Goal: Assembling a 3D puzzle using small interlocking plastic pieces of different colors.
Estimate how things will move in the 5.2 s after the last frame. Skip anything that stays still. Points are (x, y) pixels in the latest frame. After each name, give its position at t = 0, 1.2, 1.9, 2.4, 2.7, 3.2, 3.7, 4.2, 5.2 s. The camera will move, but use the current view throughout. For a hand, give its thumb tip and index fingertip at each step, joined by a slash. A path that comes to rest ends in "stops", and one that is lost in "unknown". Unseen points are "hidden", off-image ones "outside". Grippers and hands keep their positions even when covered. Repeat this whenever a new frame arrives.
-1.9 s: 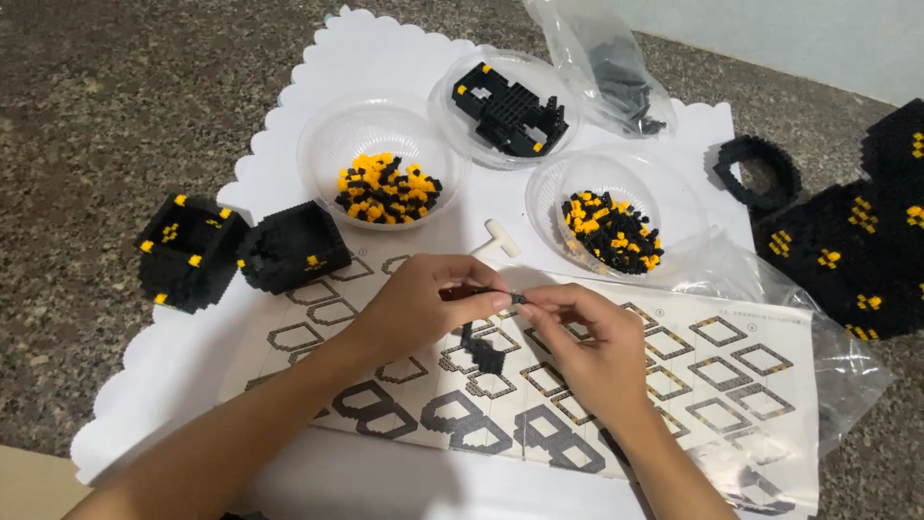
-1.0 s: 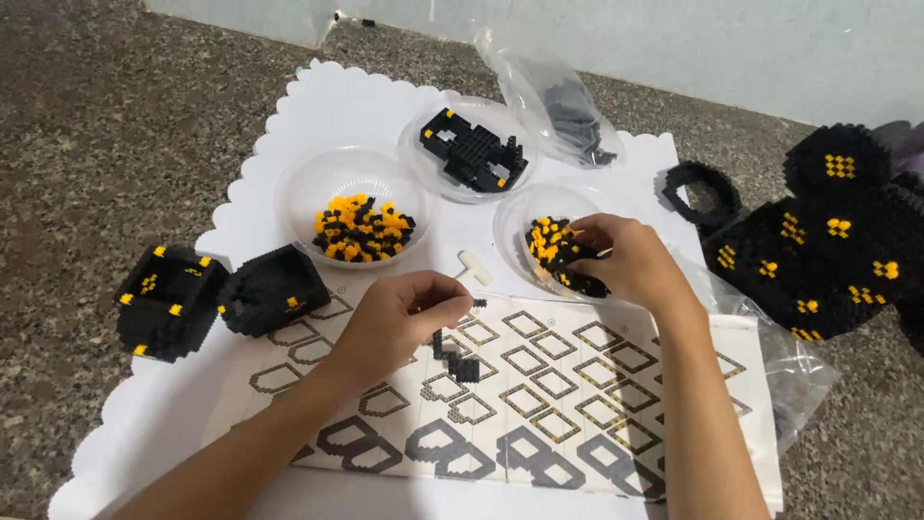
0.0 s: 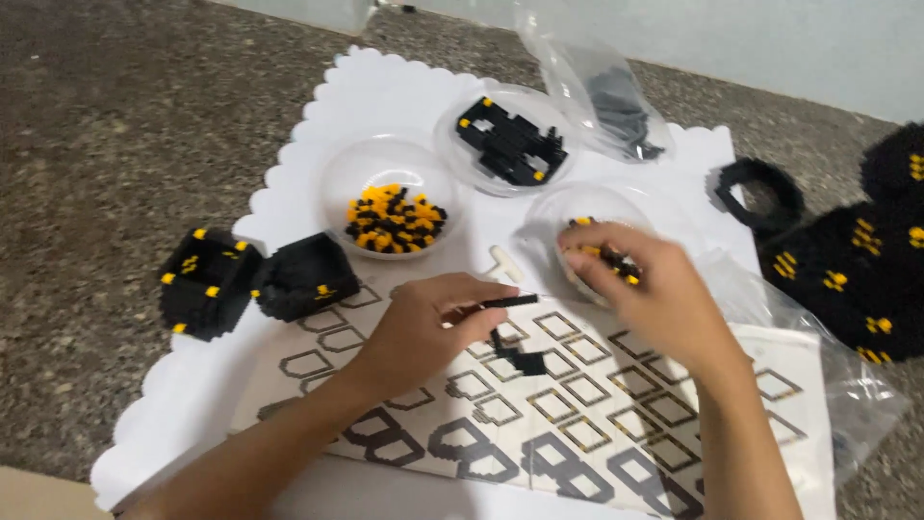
black brick frame assembly: (504, 341) (451, 332) (460, 344) (460, 351) stops
small black brick: hidden (487, 223) (535, 317) (525, 322) stops
left hand: (506, 307)/(514, 293) (471, 292)/(486, 282) (494, 315)/(503, 301) (495, 322)/(499, 305) (501, 326)/(505, 309) stops
right hand: (570, 259)/(556, 239) (499, 229)/(488, 217) (540, 325)/(536, 304) (530, 333)/(533, 312) (534, 335)/(536, 315) (535, 336)/(535, 316) (535, 335)/(534, 316) (532, 339)/(533, 307) (527, 337)/(527, 304)

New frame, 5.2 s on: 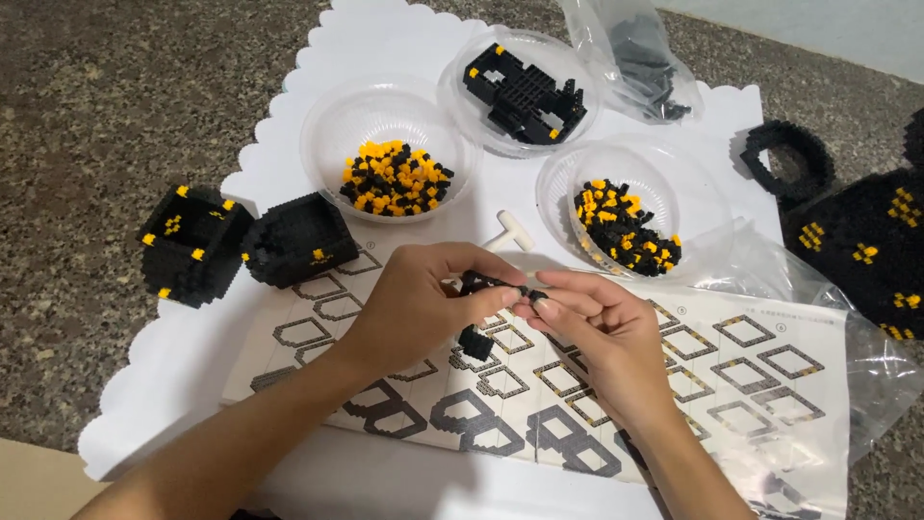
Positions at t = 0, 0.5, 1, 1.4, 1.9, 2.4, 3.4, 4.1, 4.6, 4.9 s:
black brick frame assembly: (472, 326) (469, 322) (469, 322) (471, 322) (467, 310) (465, 306) (476, 295) stops
left hand: (509, 296)/(517, 278) (505, 293)/(514, 285) (507, 294)/(515, 291) (506, 295)/(514, 292) (515, 310)/(513, 295) (520, 311)/(519, 301) (518, 298)/(534, 276) (520, 297)/(525, 286) stops
right hand: (538, 308)/(539, 273) (536, 312)/(536, 275) (536, 312)/(539, 274) (536, 312)/(540, 273) (531, 317)/(539, 271) (530, 320)/(540, 276) (547, 312)/(555, 277) (550, 312)/(554, 290) stops

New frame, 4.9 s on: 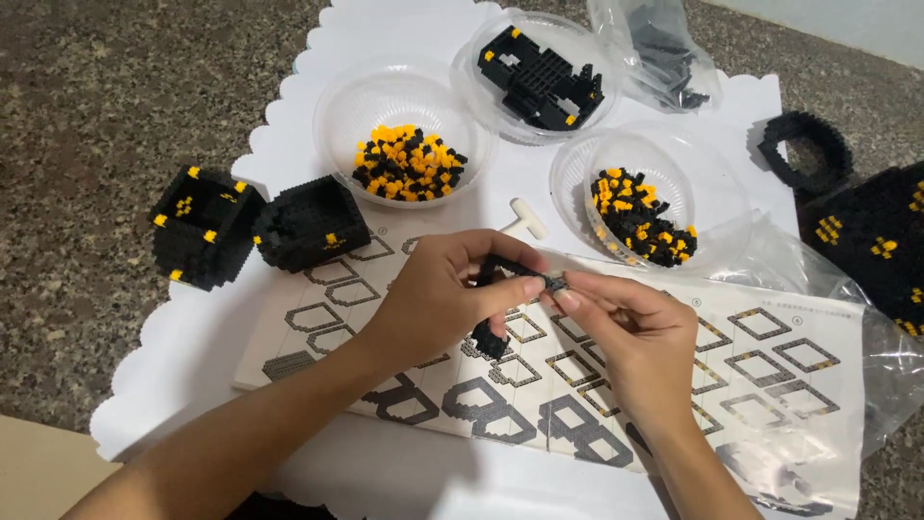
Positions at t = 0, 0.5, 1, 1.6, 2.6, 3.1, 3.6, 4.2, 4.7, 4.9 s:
black brick frame assembly: (487, 280) (490, 321) (492, 297) (486, 301) (490, 299) (494, 291) (499, 296) (496, 299) stops
small white plastic hammer: (521, 222) (521, 222) (517, 224) (563, 255) (548, 272) (511, 246) (510, 251) (539, 263) (517, 239) (525, 237)
left hand: (541, 287)/(540, 276) (527, 278)/(532, 268) (474, 255)/(484, 234) (513, 253)/(517, 270) (504, 259)/(509, 255) (470, 237)/(478, 240) (473, 240)/(479, 243) (489, 251)/(498, 253) (481, 244)/(493, 235) (504, 251)/(514, 248)
right hand: (565, 303)/(569, 275) (548, 297)/(550, 272) (557, 294)/(554, 266) (559, 296)/(557, 272) (562, 292)/(560, 261) (564, 287)/(560, 257) (562, 288)/(558, 261) (563, 287)/(555, 268) (549, 294)/(552, 257) (560, 287)/(569, 254)

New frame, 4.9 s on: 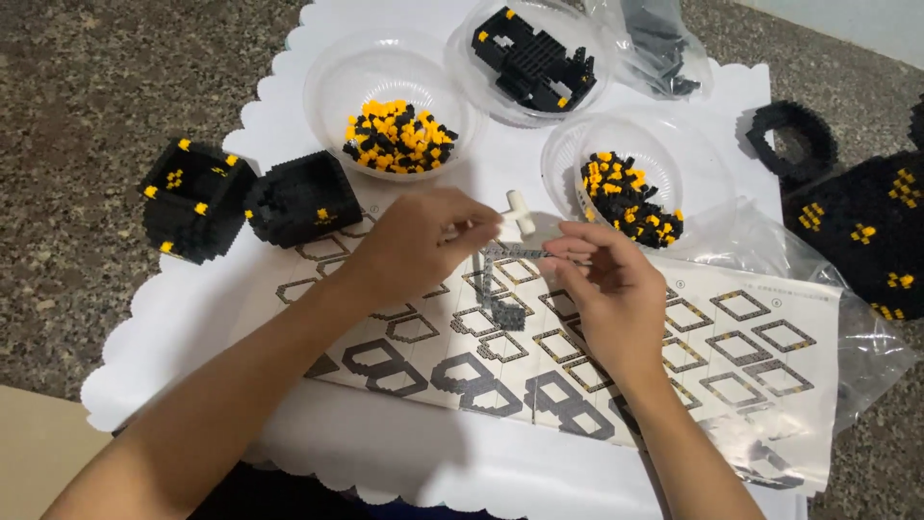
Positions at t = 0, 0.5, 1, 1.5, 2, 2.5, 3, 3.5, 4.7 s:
black brick frame assembly: (488, 280) (489, 269) (488, 268) (499, 275) (493, 277) (468, 298) (467, 317) (468, 305) (479, 285)
left hand: (493, 225)/(503, 224) (501, 233)/(507, 230) (506, 236)/(512, 227) (516, 247)/(522, 235) (506, 241)/(518, 231) (400, 154)/(409, 132) (514, 266)/(514, 251) (503, 252)/(512, 252) (509, 244)/(537, 231)
right hand: (548, 263)/(557, 230) (561, 254)/(573, 227) (552, 261)/(553, 240) (558, 259)/(567, 242) (551, 259)/(556, 242) (522, 279)/(525, 262) (586, 234)/(583, 227) (634, 199)/(614, 167) (542, 270)/(537, 250)

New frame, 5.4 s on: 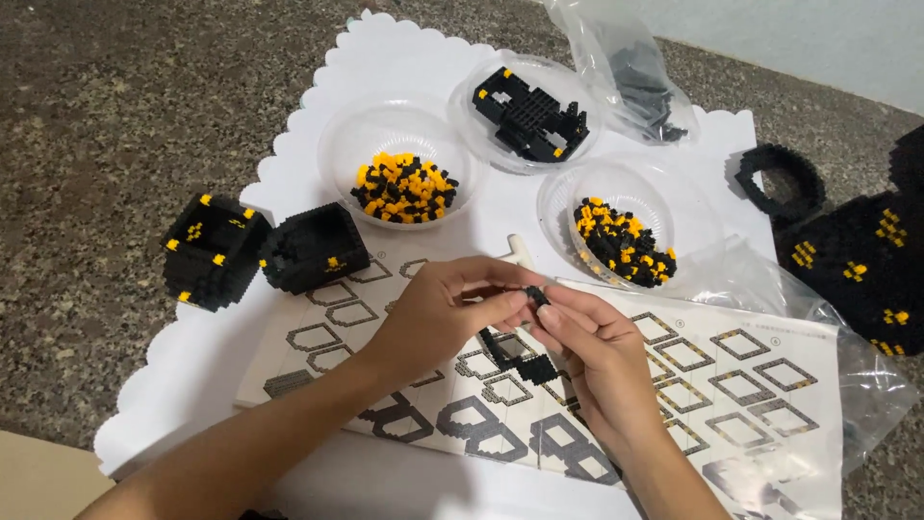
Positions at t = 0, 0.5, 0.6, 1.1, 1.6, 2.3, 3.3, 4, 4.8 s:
black brick frame assembly: (495, 344) (495, 346) (494, 346) (493, 348) (490, 351) (491, 352) (494, 344) (479, 333) (479, 327)
small white plastic hammer: (515, 253) (515, 253) (515, 253) (515, 253) (515, 253) (515, 253) (543, 279) (541, 297) (543, 273)
left hand: (522, 299)/(541, 284) (523, 301)/(540, 284) (523, 301)/(538, 286) (517, 301)/(536, 289) (520, 302)/(531, 290) (515, 300)/(528, 288) (511, 280)/(517, 276) (508, 286)/(509, 295) (501, 269)/(513, 267)
right hand: (547, 317)/(546, 292) (546, 317)/(540, 288) (544, 318)/(539, 289) (545, 318)/(539, 292) (539, 325)/(539, 285) (536, 314)/(544, 284) (537, 344)/(529, 297) (523, 338)/(539, 274) (524, 340)/(535, 301)

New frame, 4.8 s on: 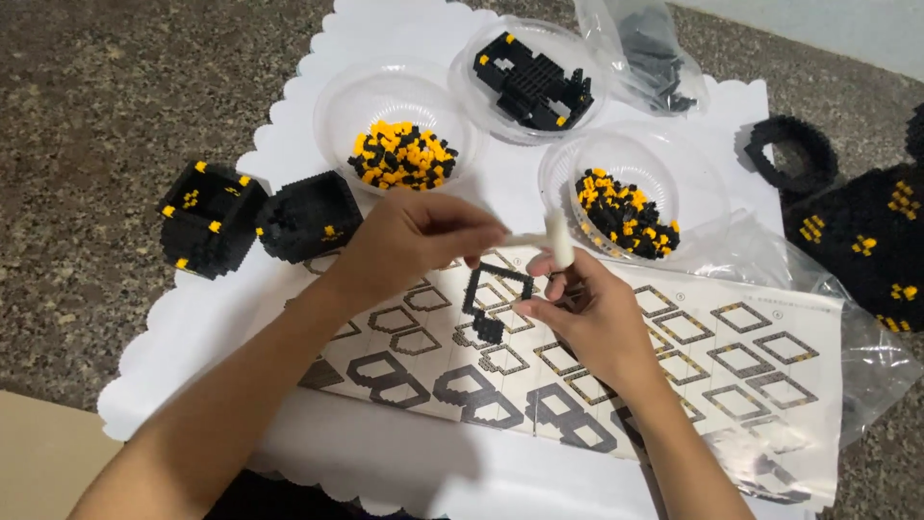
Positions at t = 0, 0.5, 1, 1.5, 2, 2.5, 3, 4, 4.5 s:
black brick frame assembly: (476, 298) (474, 300) (473, 298) (471, 296) (470, 294) (471, 292) (472, 292) (491, 267) (493, 265)
small white plastic hammer: (540, 240) (539, 246) (517, 266) (527, 256) (517, 261) (532, 256) (510, 264) hidden hidden
left hand: (496, 234)/(509, 233) (496, 237)/(504, 239) (486, 255)/(488, 250) (495, 244)/(497, 242) (491, 252)/(489, 249) (497, 246)/(501, 236) (477, 250)/(481, 242) (503, 244)/(503, 241) (503, 240)/(506, 239)
right hand: (521, 310)/(533, 272) (522, 309)/(531, 269) (519, 306)/(545, 242) (520, 304)/(544, 246) (517, 303)/(540, 242) (518, 303)/(540, 247) (518, 303)/(539, 243) (553, 284)/(582, 230) (557, 281)/(585, 232)

